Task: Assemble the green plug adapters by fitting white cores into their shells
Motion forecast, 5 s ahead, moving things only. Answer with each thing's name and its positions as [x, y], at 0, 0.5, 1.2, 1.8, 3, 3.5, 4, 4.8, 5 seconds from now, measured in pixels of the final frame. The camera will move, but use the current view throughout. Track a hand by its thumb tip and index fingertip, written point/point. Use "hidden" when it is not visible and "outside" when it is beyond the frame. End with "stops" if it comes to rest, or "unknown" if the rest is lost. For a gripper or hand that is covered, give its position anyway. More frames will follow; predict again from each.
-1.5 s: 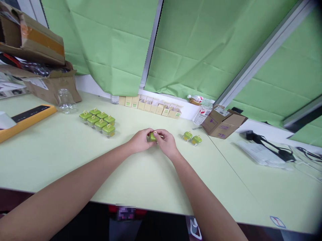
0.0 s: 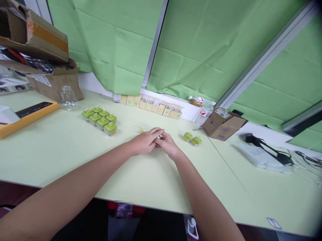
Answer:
green adapter shell: [159, 137] [155, 140] [152, 136] [154, 137] [154, 133] stops
left hand: [154, 142]/[166, 131] [155, 145]/[165, 133] [150, 141]/[158, 134] [152, 136]/[158, 136] [155, 132]/[158, 125] [154, 131]/[157, 126] [154, 131]/[155, 132] [157, 132]/[156, 133] [158, 133]/[156, 133]
right hand: [152, 139]/[152, 136] [154, 140]/[152, 139] [159, 140]/[159, 136] [160, 141]/[158, 135] [156, 135]/[154, 135] [157, 132]/[158, 133] [158, 130]/[159, 130] [158, 131]/[158, 132] [157, 132]/[158, 133]

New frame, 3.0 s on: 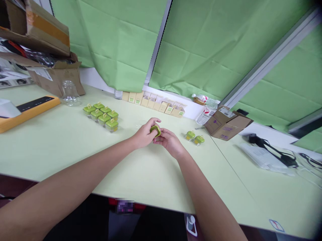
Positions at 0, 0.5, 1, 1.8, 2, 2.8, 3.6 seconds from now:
green adapter shell: [156, 131] [156, 129] [157, 129] [156, 129] [156, 131] [162, 132] [157, 138]
small brass threaded pin: hidden hidden hidden hidden hidden [155, 130] [147, 124]
left hand: [158, 130]/[161, 123] [156, 129]/[159, 124] [156, 129]/[157, 130] [159, 130]/[159, 130] [161, 131]/[158, 131] [155, 129]/[152, 129] [157, 124]/[155, 125]
right hand: [158, 133]/[156, 133] [159, 129]/[160, 131] [161, 128]/[161, 128] [160, 129]/[160, 130] [160, 130]/[160, 131] [159, 131]/[160, 126] [152, 141]/[157, 138]

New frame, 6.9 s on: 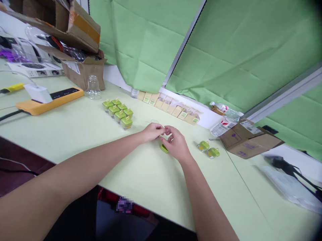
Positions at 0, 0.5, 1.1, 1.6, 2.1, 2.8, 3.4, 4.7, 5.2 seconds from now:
green adapter shell: [165, 149] [165, 149] [165, 145] [160, 137] stops
small brass threaded pin: [165, 131] [180, 135] [180, 135] [167, 140] [167, 142] [167, 142] [167, 141] [167, 142] [169, 139]
left hand: [167, 132]/[164, 135] [159, 121]/[159, 120] [167, 154]/[169, 143] [164, 146]/[166, 138] [164, 149]/[167, 142] [164, 149]/[167, 143] [164, 148]/[167, 142] [164, 148]/[167, 143] [166, 147]/[169, 139]
right hand: [162, 138]/[163, 129] [176, 132]/[176, 133] [177, 132]/[176, 131] [165, 142]/[162, 142] [166, 143]/[161, 145] [166, 143]/[161, 144] [167, 143]/[163, 143] [167, 144]/[162, 144] [167, 139]/[163, 139]

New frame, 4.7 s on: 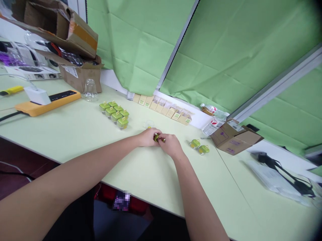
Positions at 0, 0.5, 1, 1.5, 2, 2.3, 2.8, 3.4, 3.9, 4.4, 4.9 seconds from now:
green adapter shell: [156, 137] [157, 135] [157, 134] [157, 137] [156, 137] [156, 135] [162, 130] stops
left hand: [159, 145]/[161, 140] [160, 143]/[163, 136] [161, 143]/[164, 134] [160, 145]/[163, 139] [160, 145]/[162, 140] [161, 142]/[162, 138] [162, 135]/[168, 127] [163, 135]/[169, 128] [163, 135]/[169, 125] [159, 131]/[158, 134] [158, 132]/[157, 134]
right hand: [161, 141]/[157, 142] [162, 137]/[158, 137] [162, 137]/[158, 138] [162, 140]/[158, 143] [162, 140]/[157, 141] [161, 137]/[157, 138] [163, 128]/[162, 129] [162, 130]/[165, 131] [164, 129]/[165, 129] stops

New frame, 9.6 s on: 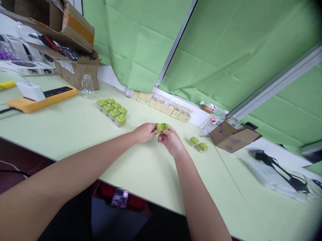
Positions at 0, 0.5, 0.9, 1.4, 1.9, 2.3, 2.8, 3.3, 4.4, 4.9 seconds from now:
white adapter core: hidden hidden hidden hidden hidden [164, 134] [164, 129] [164, 126] [161, 127] [160, 128]
left hand: [157, 131]/[158, 134] [158, 129]/[159, 132] [159, 129]/[159, 133] [156, 128]/[153, 135] [155, 128]/[152, 133] [156, 127]/[154, 132] [157, 121]/[158, 123] [157, 121]/[157, 124] [157, 126]/[156, 127] [157, 127]/[155, 128]
right hand: [160, 130]/[161, 128] [163, 127]/[164, 127] [161, 125]/[162, 124] [162, 135]/[161, 139] [166, 130]/[164, 129] [163, 127]/[161, 130] [162, 129]/[162, 126] [162, 127]/[164, 122] [158, 132]/[161, 125] [158, 133]/[161, 126]

